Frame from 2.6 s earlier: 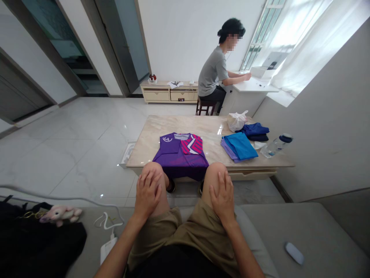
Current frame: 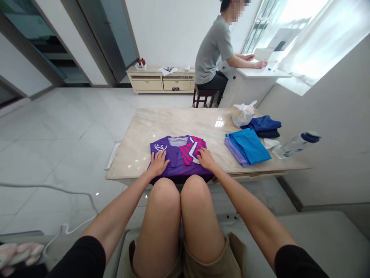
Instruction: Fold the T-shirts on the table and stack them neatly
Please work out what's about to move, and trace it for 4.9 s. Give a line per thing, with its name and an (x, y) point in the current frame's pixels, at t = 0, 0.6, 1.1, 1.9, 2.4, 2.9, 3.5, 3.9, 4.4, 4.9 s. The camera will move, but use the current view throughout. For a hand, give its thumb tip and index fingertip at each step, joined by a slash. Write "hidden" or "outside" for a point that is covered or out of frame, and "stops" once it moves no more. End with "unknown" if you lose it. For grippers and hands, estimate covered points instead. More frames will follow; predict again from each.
purple T-shirt with pink stripes: (180, 158) (179, 160) (179, 161) (180, 143) stops
left hand: (167, 160)/(166, 152) (162, 147)/(159, 139) (163, 150)/(162, 149) (159, 132)/(161, 132) (153, 154)/(158, 154) (176, 182)/(178, 184) (174, 183)/(173, 182) (170, 183)/(171, 183) (169, 185)/(169, 184) (161, 184)/(164, 186)
right hand: (198, 155)/(196, 151) (194, 146)/(193, 136) (196, 147)/(196, 146) (202, 128)/(200, 129) (209, 148)/(205, 150) (193, 174)/(187, 180) (203, 178)/(199, 176) (204, 179)/(201, 179) (204, 179)/(202, 180) (216, 150)/(217, 156)

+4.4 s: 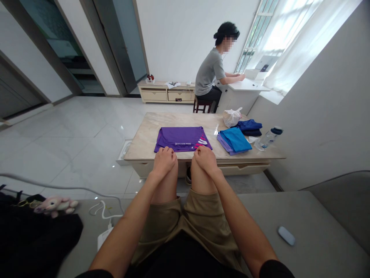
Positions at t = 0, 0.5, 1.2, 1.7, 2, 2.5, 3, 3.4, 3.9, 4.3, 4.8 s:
purple T-shirt with pink stripes: (183, 138) (183, 138) (183, 138) (183, 138) (183, 138) (188, 143) (186, 144) (181, 143) (181, 148) stops
left hand: (173, 154)/(173, 156) (168, 153)/(170, 156) (196, 140)/(197, 141) (212, 148)/(202, 141) (215, 147)/(206, 143) (210, 149)/(210, 153) (203, 148)/(202, 151) (183, 146)/(181, 148) (172, 148)/(172, 151) (166, 151)/(164, 152) (171, 140)/(169, 142)
right hand: (197, 153)/(196, 154) (206, 136)/(208, 142) (214, 128)/(213, 131) (222, 132)/(221, 134) (221, 134)/(221, 136) unknown

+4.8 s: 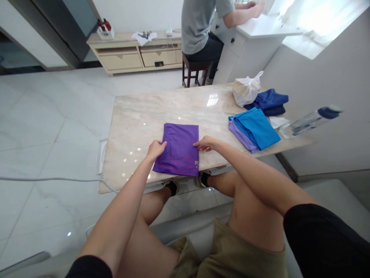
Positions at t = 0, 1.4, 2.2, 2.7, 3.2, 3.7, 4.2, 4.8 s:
purple T-shirt with pink stripes: (178, 149) (179, 132) (178, 140) (180, 124) (189, 130) (186, 129) (181, 133) (184, 148)
left hand: (165, 143)/(163, 145) (174, 119)/(168, 119) (173, 123)/(169, 125) (153, 113)/(150, 116) (184, 132)/(179, 127) (175, 118)/(172, 121) (173, 122)/(174, 126) (169, 159)/(165, 157)
right hand: (193, 146)/(197, 148) (210, 113)/(208, 115) (192, 140)/(192, 141) (199, 111)/(199, 112) (202, 108)/(203, 113) (203, 110)/(204, 118) (192, 123)/(193, 122) (206, 143)/(206, 139)

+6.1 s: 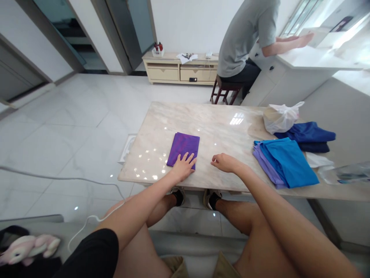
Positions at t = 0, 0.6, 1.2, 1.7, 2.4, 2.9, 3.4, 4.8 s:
purple T-shirt with pink stripes: (184, 149) (147, 140) stops
left hand: (194, 170)/(199, 160) (162, 157)/(159, 147) (162, 160)/(159, 150) (156, 156)/(153, 160) (164, 165)/(160, 170) (160, 215)/(157, 200) (200, 227)/(200, 215) (188, 245)/(177, 229)
right hand: (212, 161)/(212, 162) (209, 164)/(208, 167) (206, 174)/(210, 152) (204, 175)/(209, 153) (202, 174)/(208, 152) (221, 165)/(221, 149) (247, 266)/(290, 264) (228, 263)/(257, 249)

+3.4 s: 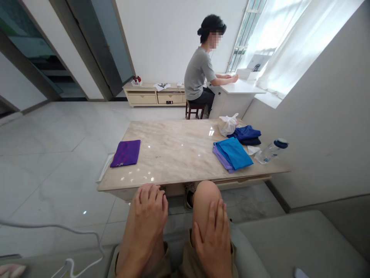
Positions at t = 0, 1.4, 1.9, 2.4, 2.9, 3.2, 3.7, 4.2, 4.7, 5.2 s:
bright blue T-shirt: (235, 153) (235, 153) (235, 153) (235, 153) (235, 153) (235, 153) (235, 153) (231, 146) (208, 128) (163, 157)
left hand: (163, 197)/(165, 192) (155, 211)/(143, 193) (153, 193)/(157, 182) (154, 193)/(156, 183) (149, 194)/(151, 185) (147, 195)/(149, 186) (148, 194)/(150, 185) (146, 192)/(150, 182) (143, 195)/(147, 185) (148, 186)/(153, 181)
right hand: (197, 218)/(214, 200) (187, 222)/(196, 197) (177, 214)/(183, 190) (182, 183)/(177, 188) (188, 180)/(184, 187) (189, 181)/(184, 187) (211, 165)/(209, 165) (233, 155)/(236, 154) (219, 102)/(217, 104) (171, 140)/(171, 142)

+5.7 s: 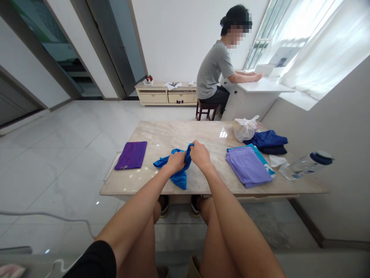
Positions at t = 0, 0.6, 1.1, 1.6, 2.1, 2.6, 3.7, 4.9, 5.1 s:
bright blue T-shirt: (179, 170) (182, 158) (179, 168) (179, 170) (181, 168) (181, 168) (182, 136) (182, 164) (183, 163)
left hand: (185, 161)/(186, 155) (176, 147)/(178, 147) (180, 156)/(185, 153) (177, 157)/(181, 156) (178, 164)/(174, 164) (177, 163)/(172, 165) (162, 151)/(164, 149) (167, 169)/(161, 168) (165, 159)/(162, 161)
right hand: (193, 147)/(191, 147) (187, 145)/(193, 139) (190, 155)/(181, 143) (194, 162)/(196, 160) (197, 151)/(196, 149) (197, 152)/(197, 151) (206, 149)/(203, 144) (199, 169)/(199, 167) (202, 152)/(202, 152)

